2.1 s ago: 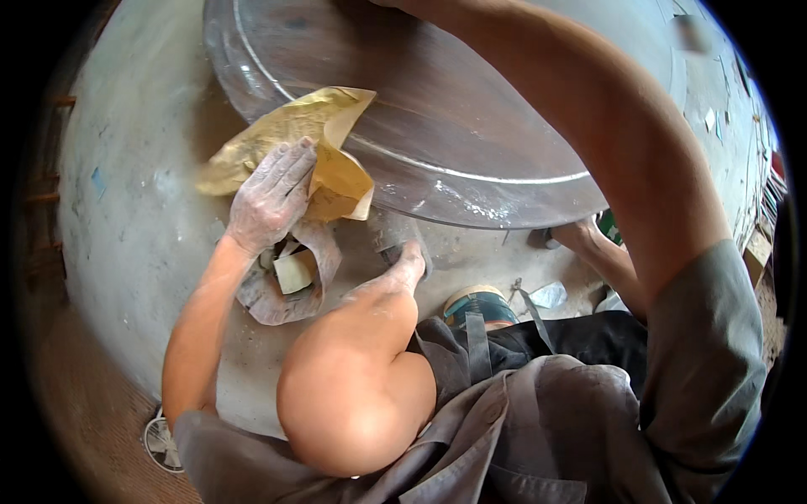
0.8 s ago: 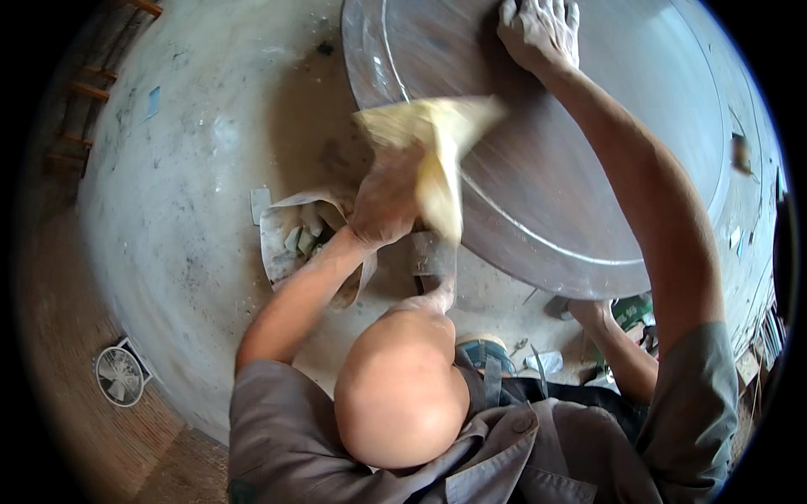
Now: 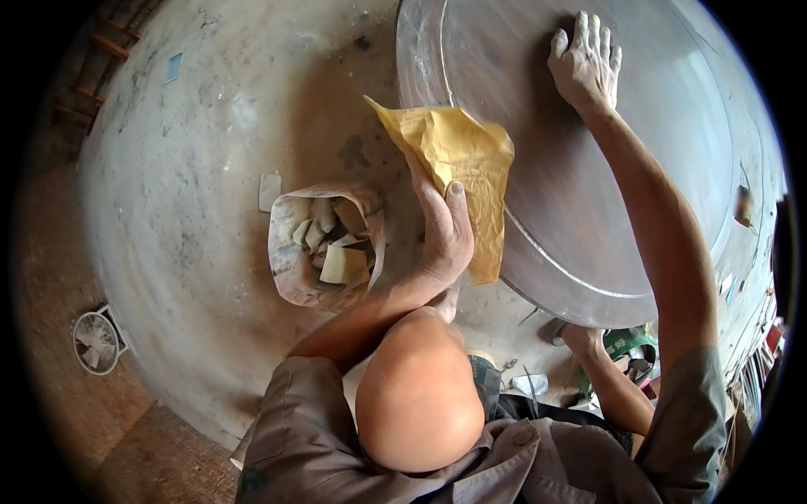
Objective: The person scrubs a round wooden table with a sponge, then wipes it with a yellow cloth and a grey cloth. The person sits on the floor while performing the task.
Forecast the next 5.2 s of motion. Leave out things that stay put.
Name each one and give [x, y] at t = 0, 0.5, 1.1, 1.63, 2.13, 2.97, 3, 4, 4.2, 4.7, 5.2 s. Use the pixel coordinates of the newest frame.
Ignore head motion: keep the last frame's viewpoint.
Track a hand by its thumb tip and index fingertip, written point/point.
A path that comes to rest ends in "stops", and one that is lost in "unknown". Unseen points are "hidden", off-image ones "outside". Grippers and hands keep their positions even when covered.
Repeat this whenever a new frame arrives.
crumpled yellow cloth sheet: [462, 164] [423, 82] [461, 146] [605, 325] [574, 205] [545, 178] [546, 183] [550, 187] [569, 178] [710, 240] [719, 243]
left hand: [457, 186]/[414, 152] [427, 74]/[419, 76] [467, 122]/[457, 113] [617, 290]/[613, 227] [558, 158]/[579, 141] [509, 127]/[528, 93] [512, 129]/[533, 97] [506, 114]/[507, 87] [513, 106]/[510, 77] [415, 57]/[365, 48] [423, 90]/[374, 79]
right hand: [563, 31]/[588, 10] [572, 47]/[599, 24] [550, 220]/[569, 178] [644, 303]/[639, 285] [689, 274]/[694, 253] [703, 205]/[717, 193] [704, 204]/[720, 193] [607, 151]/[635, 109] [529, 145]/[565, 96] [709, 219]/[719, 209] [692, 193]/[696, 184]

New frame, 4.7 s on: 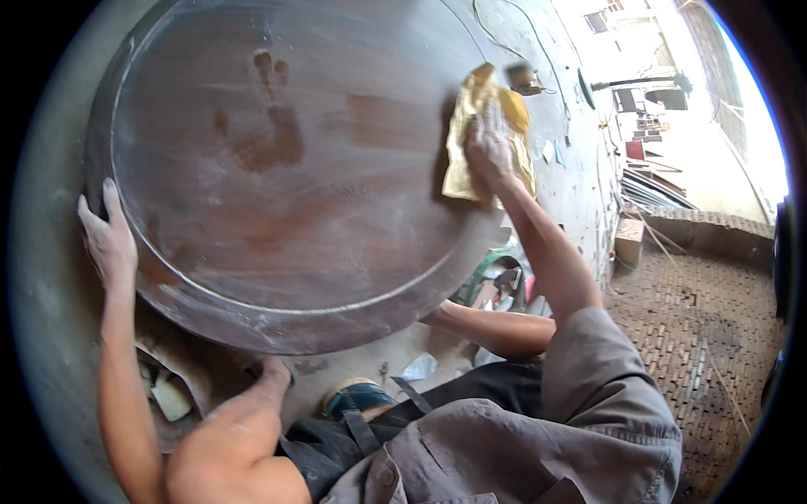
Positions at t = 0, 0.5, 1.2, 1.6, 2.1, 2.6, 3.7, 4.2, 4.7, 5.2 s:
crumpled yellow cloth sheet: [487, 136] [500, 130] [591, 297] [486, 395] [509, 327] [496, 307] stops
grey cloth: hidden hidden hidden [532, 361] [532, 361] [532, 361] [529, 365] [532, 360] [537, 373] [565, 376]
carved wooden tissue box: hidden hidden hidden [566, 345] [566, 345] [566, 345] [566, 345] [566, 345] [553, 354] [545, 345]
left hand: [111, 183]/[81, 197] [125, 213]/[95, 225] [118, 186]/[90, 211] [98, 204]/[87, 232] [112, 232]/[105, 257] [78, 224]/[70, 232] [86, 256]/[77, 283] [116, 190]/[104, 215] [133, 173]/[122, 198] [154, 152]/[141, 180]
right hand: [474, 119]/[481, 102] [438, 109]/[440, 98] [598, 286]/[601, 284] [501, 386]/[500, 383] [515, 327]/[515, 325] [501, 352]/[504, 347] [509, 361]/[508, 365] [511, 368]/[508, 367] [539, 366]/[532, 368] [585, 379]/[583, 374]

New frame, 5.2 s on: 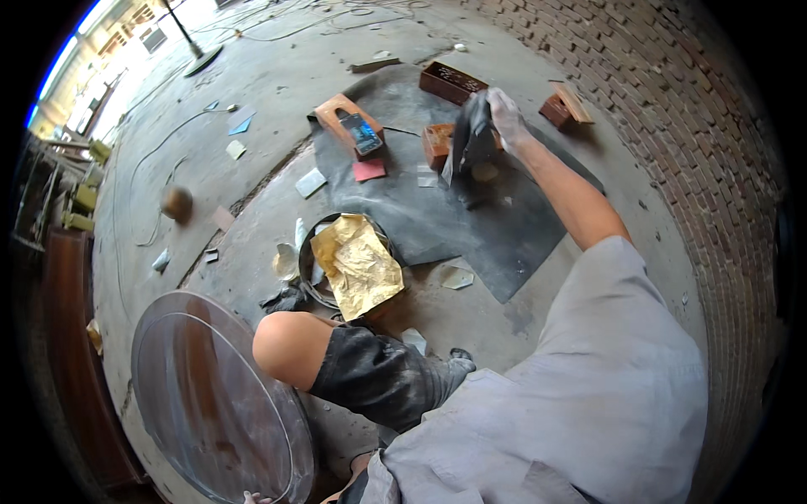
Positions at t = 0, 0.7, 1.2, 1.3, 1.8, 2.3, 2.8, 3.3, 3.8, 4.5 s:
grey cloth: [469, 145] [209, 267] [247, 453] [265, 450] [279, 452] [263, 452] [260, 455] [207, 405] [202, 383] [200, 385]
carved wooden tissue box: [444, 144] [458, 141] [465, 140] [465, 140] [465, 140] [465, 140] [465, 140] hidden hidden hidden
left hand: [241, 488]/[255, 493] [186, 377]/[167, 359] [236, 443]/[234, 434] [235, 450]/[239, 433] [263, 460]/[263, 445] [250, 459]/[251, 437] [279, 477]/[263, 468] [180, 436]/[175, 430] outside outside
right hand: [489, 96]/[482, 98] [112, 241]/[105, 228] [160, 451]/[148, 430] [164, 405]/[165, 361] [263, 428]/[266, 424] [244, 394]/[248, 396] [252, 383]/[252, 379] [156, 342]/[161, 336] [185, 382]/[171, 356] [201, 379]/[192, 371]

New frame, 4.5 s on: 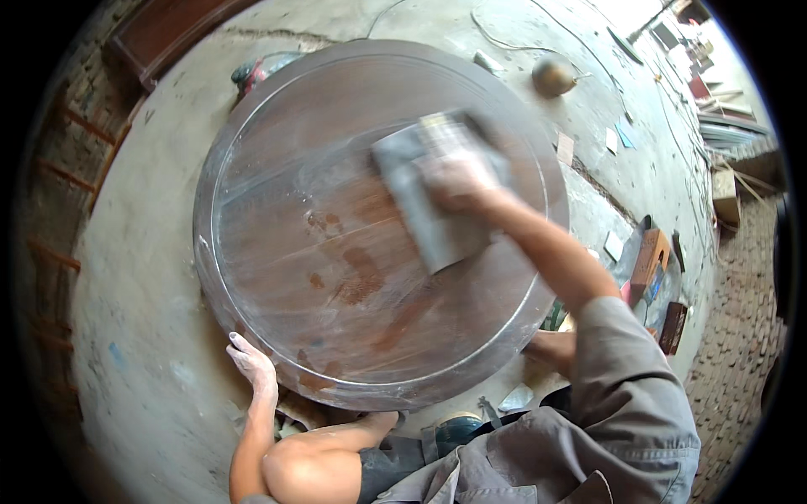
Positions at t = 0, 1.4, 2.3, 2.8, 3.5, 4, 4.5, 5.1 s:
grey cloth: [441, 186] [334, 118] [495, 77] [431, 80] [439, 76] [396, 105] [367, 121] [279, 180]
left hand: [232, 334]/[238, 341] [223, 279]/[216, 281] [222, 281]/[215, 281] [220, 285]/[213, 285] [227, 280]/[218, 279] stops
right hand: [432, 175]/[430, 152] [308, 105]/[314, 75] [451, 53]/[449, 40] [401, 63]/[399, 54] [360, 64]/[356, 58] [352, 91]/[352, 68] [329, 123]/[327, 95] [253, 190]/[250, 163]

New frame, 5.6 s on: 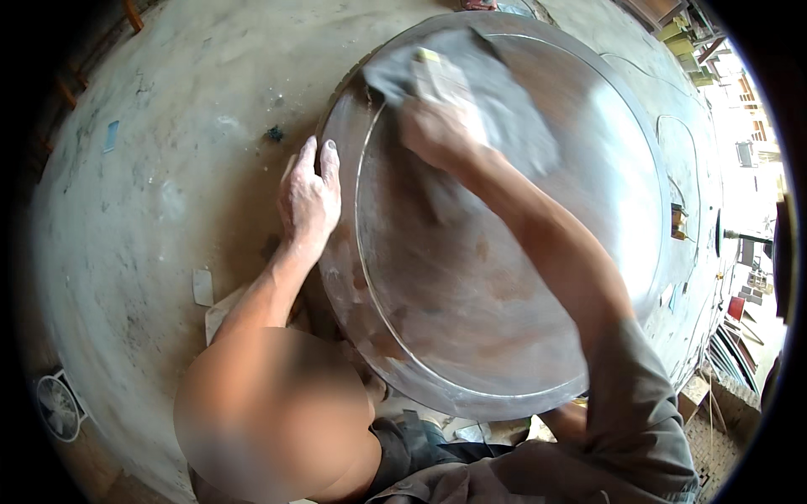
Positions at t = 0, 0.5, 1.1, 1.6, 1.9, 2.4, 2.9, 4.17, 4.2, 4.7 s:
grey cloth: [460, 116] [616, 225] [598, 224] [547, 221] [439, 164] [421, 189] [405, 212] [582, 361] [576, 357] [592, 348]
left hand: [329, 147]/[309, 140] [329, 141]/[310, 135] [312, 146]/[294, 142] [304, 145]/[303, 140] [309, 144]/[308, 138] [311, 139]/[312, 139] [313, 132]/[310, 141] [309, 125]/[290, 123] [309, 126]/[291, 126] [305, 135]/[293, 136]
right hand: [429, 108]/[435, 71] [632, 188]/[636, 172] [571, 185]/[579, 167] [526, 193]/[531, 162] [407, 159]/[413, 143] [388, 176]/[382, 132] [373, 208]/[368, 164] [522, 348]/[537, 326] [509, 343]/[526, 320] [607, 333]/[628, 321]

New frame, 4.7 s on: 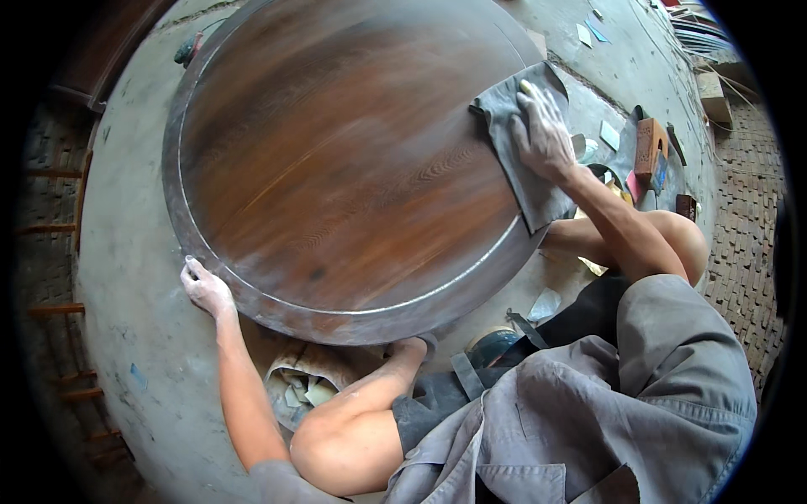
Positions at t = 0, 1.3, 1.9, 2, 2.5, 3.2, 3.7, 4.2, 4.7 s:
grey cloth: [527, 145] [338, 137] [474, 22] [419, 0] [447, 16] [429, 2] [556, 195] [521, 221] [509, 130]
left hand: [190, 257]/[191, 262] [193, 266]/[192, 266] [198, 275]/[196, 280] [198, 276]/[197, 280] [188, 296]/[187, 301] [196, 279]/[194, 282] [192, 268]/[188, 266] [198, 274]/[199, 275] [196, 285]/[199, 288]
right hand: [522, 119]/[530, 88] [300, 125]/[305, 83] outside outside outside outside [579, 173]/[585, 166] [551, 195]/[558, 181] [517, 96]/[525, 82]

